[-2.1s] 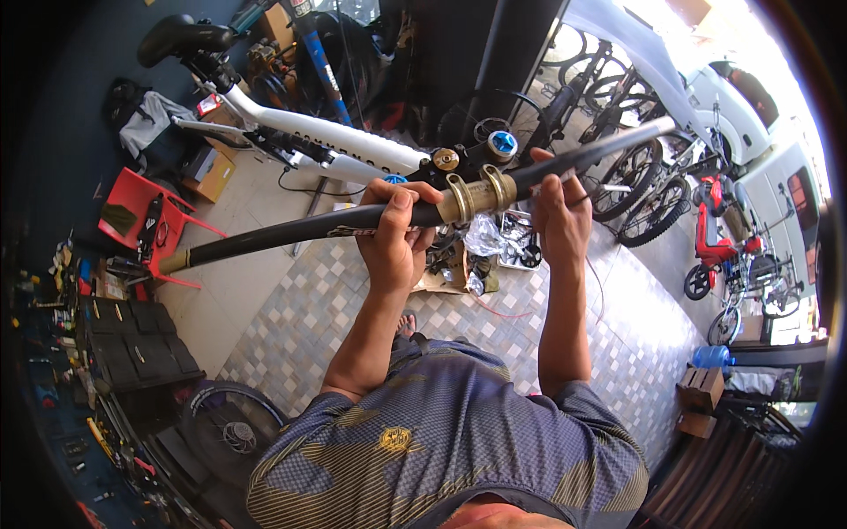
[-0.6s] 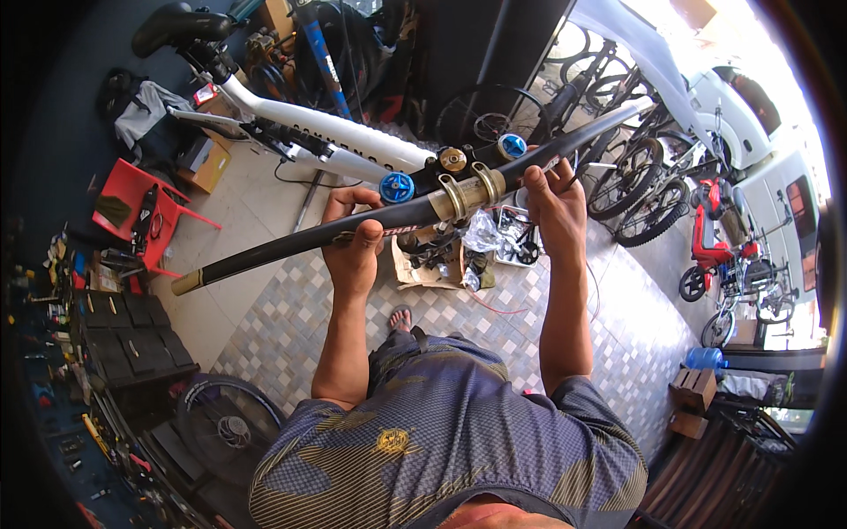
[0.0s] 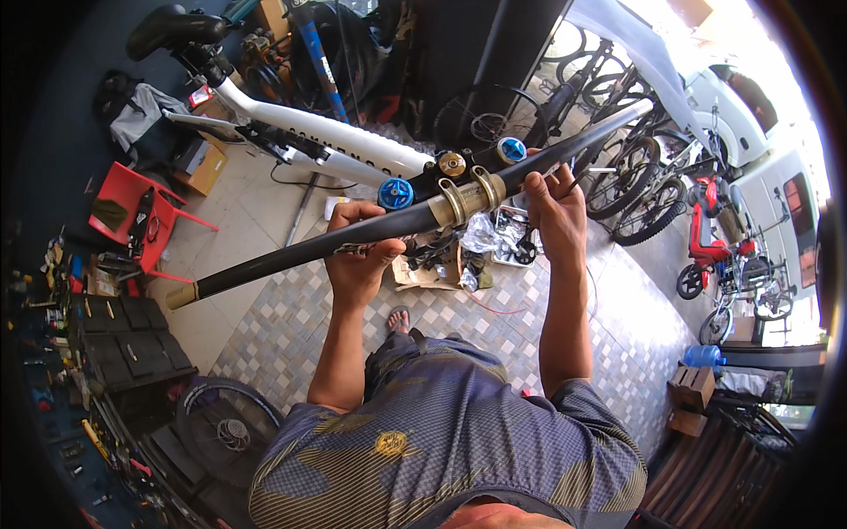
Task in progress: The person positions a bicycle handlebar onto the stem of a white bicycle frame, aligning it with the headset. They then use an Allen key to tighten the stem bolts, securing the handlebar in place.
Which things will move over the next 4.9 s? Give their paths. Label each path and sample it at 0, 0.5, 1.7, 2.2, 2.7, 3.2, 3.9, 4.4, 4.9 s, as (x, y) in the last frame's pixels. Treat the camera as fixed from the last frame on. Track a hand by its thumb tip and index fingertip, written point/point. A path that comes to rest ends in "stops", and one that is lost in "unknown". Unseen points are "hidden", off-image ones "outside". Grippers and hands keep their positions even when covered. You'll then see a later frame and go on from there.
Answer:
black handlebar with gold stem clamps: (466, 200) (471, 200) (481, 211) (487, 214) (485, 212) (486, 213) (485, 209) (485, 207) (462, 195)
L-shaped Allen key: (580, 177) (577, 189) (578, 191) (581, 188) (578, 187) (574, 191) (570, 183) (562, 185) (549, 146)
left hand: (404, 246)/(372, 209) (414, 252)/(382, 217) (429, 291)/(390, 239) (438, 306)/(398, 248) (440, 300)/(397, 244) (441, 295)/(398, 245) (441, 296)/(397, 248) (444, 283)/(403, 244) (396, 243)/(378, 240)
right hand: (531, 173)/(530, 155) (537, 173)/(538, 152) (550, 184)/(555, 163) (551, 180)/(560, 160) (549, 177)/(559, 159) (549, 177)/(558, 160) (546, 173)/(553, 158) (541, 169)/(546, 155) (513, 155)/(513, 144)

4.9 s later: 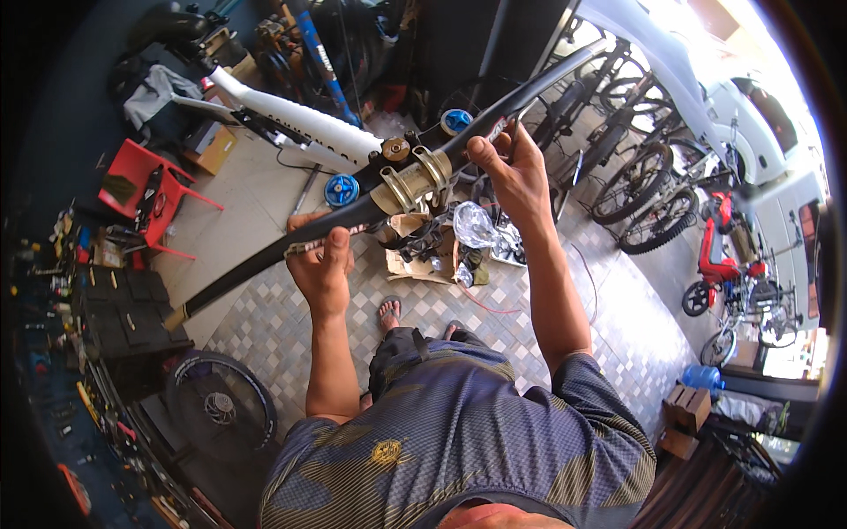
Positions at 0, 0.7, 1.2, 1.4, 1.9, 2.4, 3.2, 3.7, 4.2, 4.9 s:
black handlebar with gold stem clamps: (412, 183) (401, 177) (415, 183) (421, 181) (421, 175) (505, 176) (504, 236) (462, 168) (452, 176) (449, 183)
L-shaped Allen key: (515, 132) (506, 120) (523, 127) (526, 141) (413, 238) (450, 273) (435, 330) (448, 258) (443, 259) (433, 260)
suspension fork with blue caps: (397, 153) (397, 153) (397, 153) (397, 153) (397, 153) (397, 153) (418, 179) (414, 173) stops
left hand: (337, 228)/(328, 224) (319, 237)/(318, 222) (228, 274)/(309, 265) (295, 281)/(327, 276) (342, 292)/(358, 280) (428, 103)/(430, 115) (467, 122)/(477, 151) (447, 87)/(505, 142) (463, 100)/(501, 142) (473, 122)/(495, 148)
right hand: (470, 141)/(478, 131) (462, 136)/(470, 133) (480, 134)/(489, 131) (488, 135)/(503, 134) (360, 232)/(431, 226) (391, 261)/(471, 257) (400, 292)/(451, 327) (404, 245)/(455, 260) (395, 250)/(444, 264) (387, 253)/(436, 270)

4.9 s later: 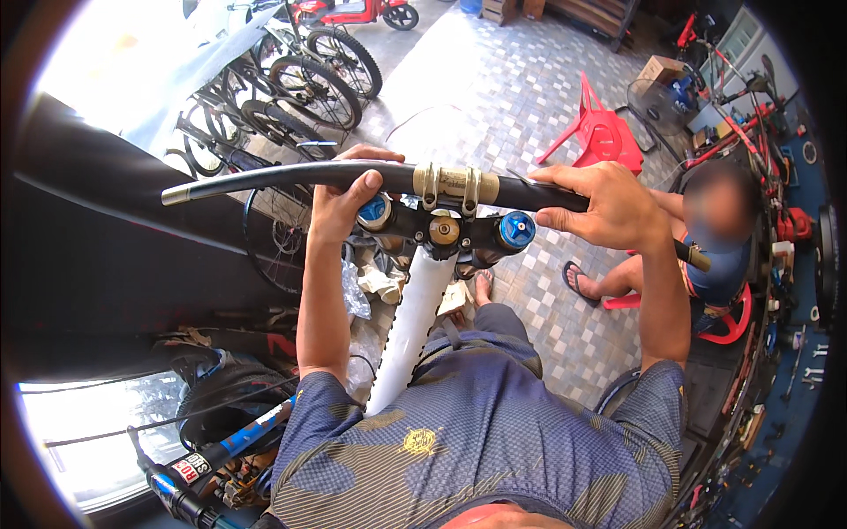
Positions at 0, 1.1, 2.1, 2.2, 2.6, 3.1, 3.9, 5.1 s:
left hand: (381, 173)/(393, 159) (364, 158)/(390, 153) (368, 160)/(393, 159) (369, 162)/(393, 160) (373, 161)/(396, 155) (380, 159)/(398, 154) (372, 159)/(394, 153) (371, 161)/(392, 152)

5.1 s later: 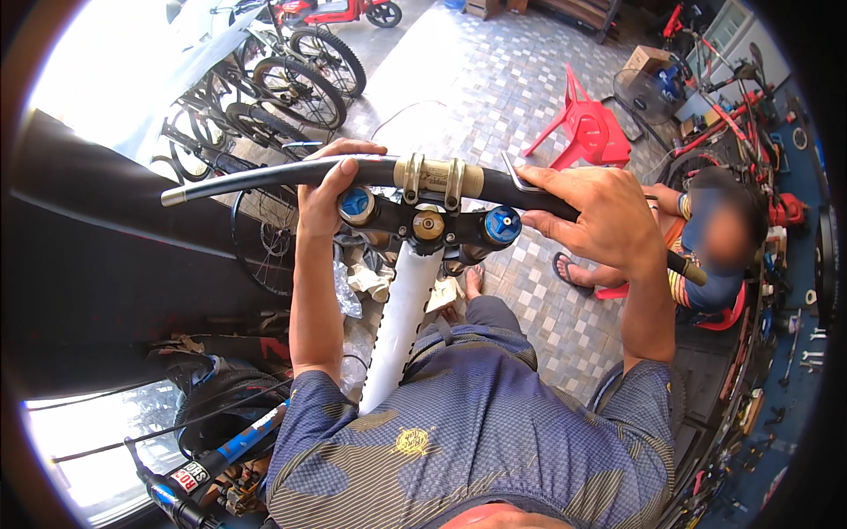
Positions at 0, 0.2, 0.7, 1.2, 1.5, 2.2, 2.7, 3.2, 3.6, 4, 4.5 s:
left hand: (353, 161)/(375, 151) (352, 159)/(375, 149) (327, 158)/(375, 153) (304, 148)/(374, 152) (306, 147)/(375, 153) (310, 145)/(376, 154) stops

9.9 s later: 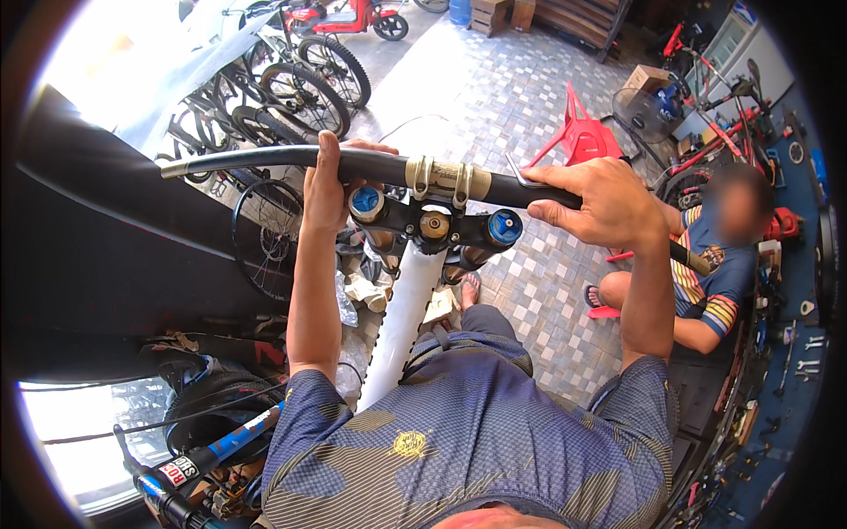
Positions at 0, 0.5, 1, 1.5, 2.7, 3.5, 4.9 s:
black handlebar with gold stem clamps: (446, 177) (446, 178) (445, 179) (445, 178) (514, 146) (641, 425) outside
L-shaped Allen key: (523, 181) (523, 182) (521, 183) (521, 182) (587, 182) (624, 455) outside
left hand: (320, 130)/(383, 153) (321, 131)/(383, 154) (316, 132)/(383, 152) (319, 131)/(383, 152) (307, 128)/(347, 123) (601, 482)/(617, 472) outside
right hand: (534, 210)/(531, 176) (534, 211)/(531, 177) (533, 211)/(529, 177) (533, 212)/(528, 177) (578, 216)/(583, 185) (607, 466)/(612, 455) outside

